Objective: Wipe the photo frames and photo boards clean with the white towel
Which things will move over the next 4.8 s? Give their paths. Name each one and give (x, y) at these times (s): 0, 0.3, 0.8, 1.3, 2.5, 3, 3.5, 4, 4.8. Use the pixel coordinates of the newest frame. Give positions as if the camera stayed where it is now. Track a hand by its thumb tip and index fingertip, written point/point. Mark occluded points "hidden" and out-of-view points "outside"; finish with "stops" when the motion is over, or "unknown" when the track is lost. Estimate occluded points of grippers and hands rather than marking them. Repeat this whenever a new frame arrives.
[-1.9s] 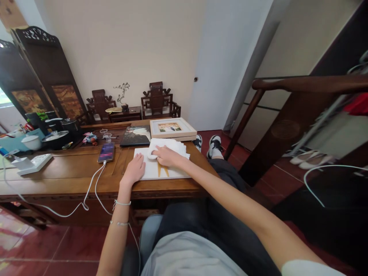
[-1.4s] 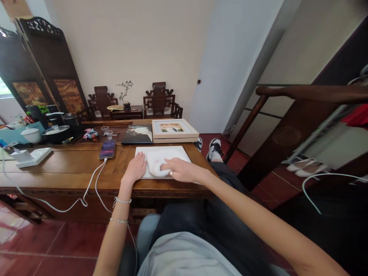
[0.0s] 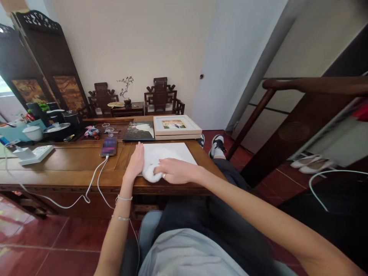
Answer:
white towel: (159, 166) (167, 146) (176, 150) (186, 155) (194, 165) (183, 146) (175, 148) (174, 160) (192, 168)
left hand: (141, 147)/(144, 143) (147, 157)/(149, 155) stops
right hand: (164, 172)/(158, 179) (162, 149)/(156, 153) unknown

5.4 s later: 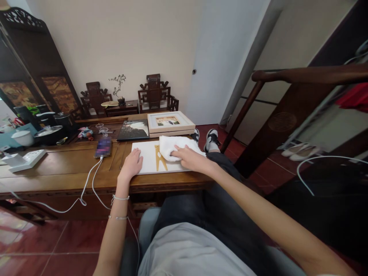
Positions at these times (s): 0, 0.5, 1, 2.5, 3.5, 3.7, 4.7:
white towel: (178, 147) (174, 146) (162, 164) (144, 141) (176, 142) (175, 139) (173, 142)
right hand: (186, 160)/(168, 157) (177, 156)/(161, 153) (172, 179)/(150, 182) (143, 140)/(141, 142) (181, 155)/(167, 152) (177, 147)/(167, 148) (180, 146)/(171, 148)

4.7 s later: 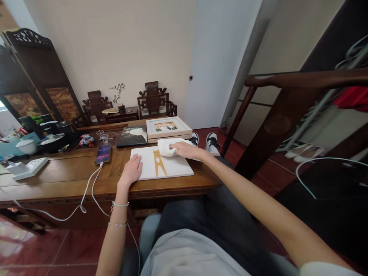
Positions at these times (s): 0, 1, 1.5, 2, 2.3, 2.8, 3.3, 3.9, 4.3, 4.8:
white towel: (171, 147) (170, 158) (163, 149) (159, 172) (160, 150) (155, 168) (146, 152) (152, 147) (148, 146) (177, 159)
left hand: (140, 163)/(142, 157) (141, 163)/(142, 157) (141, 163)/(142, 157) (139, 163)/(142, 158) (138, 162)/(142, 157) (138, 163)/(143, 160) (128, 150)/(131, 146) (140, 162)/(143, 158) stops
right hand: (178, 152)/(169, 154) (169, 170)/(160, 171) (159, 156)/(152, 157) (167, 187)/(157, 191) (153, 158)/(148, 159) (165, 179)/(156, 183) (146, 167)/(137, 168) (145, 148)/(144, 151) (137, 145)/(138, 141) (190, 168)/(188, 171)

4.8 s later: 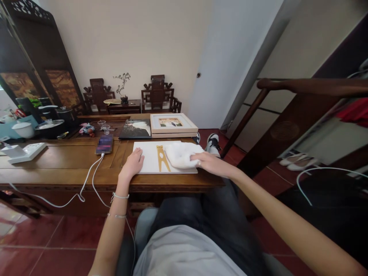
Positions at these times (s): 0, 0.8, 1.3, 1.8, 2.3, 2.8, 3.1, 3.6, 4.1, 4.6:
white towel: (183, 155) (177, 145) (180, 150) (169, 163) (163, 141) (165, 164) (166, 146) (153, 162) (145, 140) (176, 142)
left hand: (143, 156)/(145, 153) (143, 156)/(144, 151) (142, 156)/(144, 151) (142, 156)/(145, 153) (142, 156)/(144, 151) (142, 156)/(144, 153) (142, 155)/(145, 153) (133, 143)/(136, 140) (145, 157)/(145, 151) (145, 158)/(145, 152)
right hand: (196, 165)/(193, 169) (181, 150)/(176, 152) (183, 154)/(177, 157) (172, 180)/(157, 182) (160, 146)/(154, 150) (167, 182)/(155, 182) (156, 153)/(148, 152) (161, 172)/(156, 179) (141, 139)/(139, 142) (175, 141)/(171, 145)

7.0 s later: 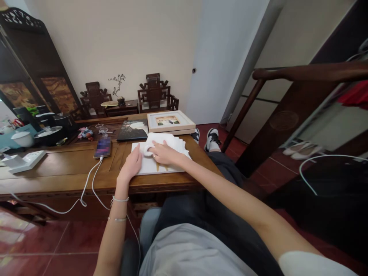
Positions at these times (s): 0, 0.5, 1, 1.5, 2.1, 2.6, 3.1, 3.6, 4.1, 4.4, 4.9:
white towel: (166, 146) (150, 160) (140, 142) (175, 140) (190, 156) (169, 147) (196, 134) (192, 160) (246, 128) (198, 140) (185, 151)
white wedding photo board: (161, 158) (161, 157) (161, 158) (162, 157) (161, 157) (155, 151) (165, 136) (173, 138) (161, 154) (161, 157) (160, 158)
left hand: (141, 153)/(142, 145) (136, 146)/(136, 140) (141, 157)/(143, 152) (140, 157)/(143, 153) (137, 151)/(133, 146) (123, 139)/(123, 133) (136, 139)/(135, 132) (147, 143)/(144, 143) (134, 148)/(135, 149) (139, 148)/(136, 152) (144, 158)/(134, 149)
right hand: (155, 155)/(148, 154) (153, 169)/(149, 175) (133, 142)/(134, 143) (170, 138)/(168, 140) (194, 157)/(188, 161) (169, 163)/(159, 160) (176, 138)/(179, 134) (204, 129)/(197, 130) (227, 139)/(253, 124) (207, 155)/(197, 140) (191, 165)/(171, 154)

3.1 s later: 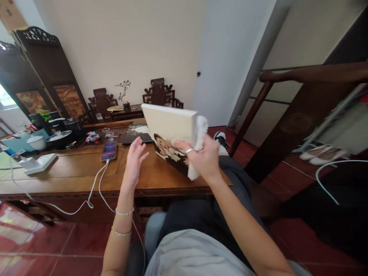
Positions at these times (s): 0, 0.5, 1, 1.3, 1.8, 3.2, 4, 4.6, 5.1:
white towel: (200, 138) (197, 163) (252, 132) (203, 143) (190, 154) (178, 147) stops
white wedding photo board: (170, 140) (177, 142) (166, 157) (166, 160) (165, 161) (163, 163) (135, 180) (129, 168) (126, 150)
left hand: (142, 142)/(140, 136) (152, 146)/(149, 147) (139, 152)/(140, 152) (144, 151)/(141, 155) (148, 161)/(139, 152) (140, 157)/(142, 157) (126, 188)/(121, 178) (125, 174)/(121, 169) (126, 150)/(124, 149)
right hand: (180, 142)/(183, 138) (209, 133)/(201, 134) (233, 143)/(259, 128) (213, 159)/(202, 144) (196, 168)/(176, 158) (186, 158)/(169, 153) (155, 144)/(148, 143) (143, 138)/(141, 137) (142, 131)/(142, 131)

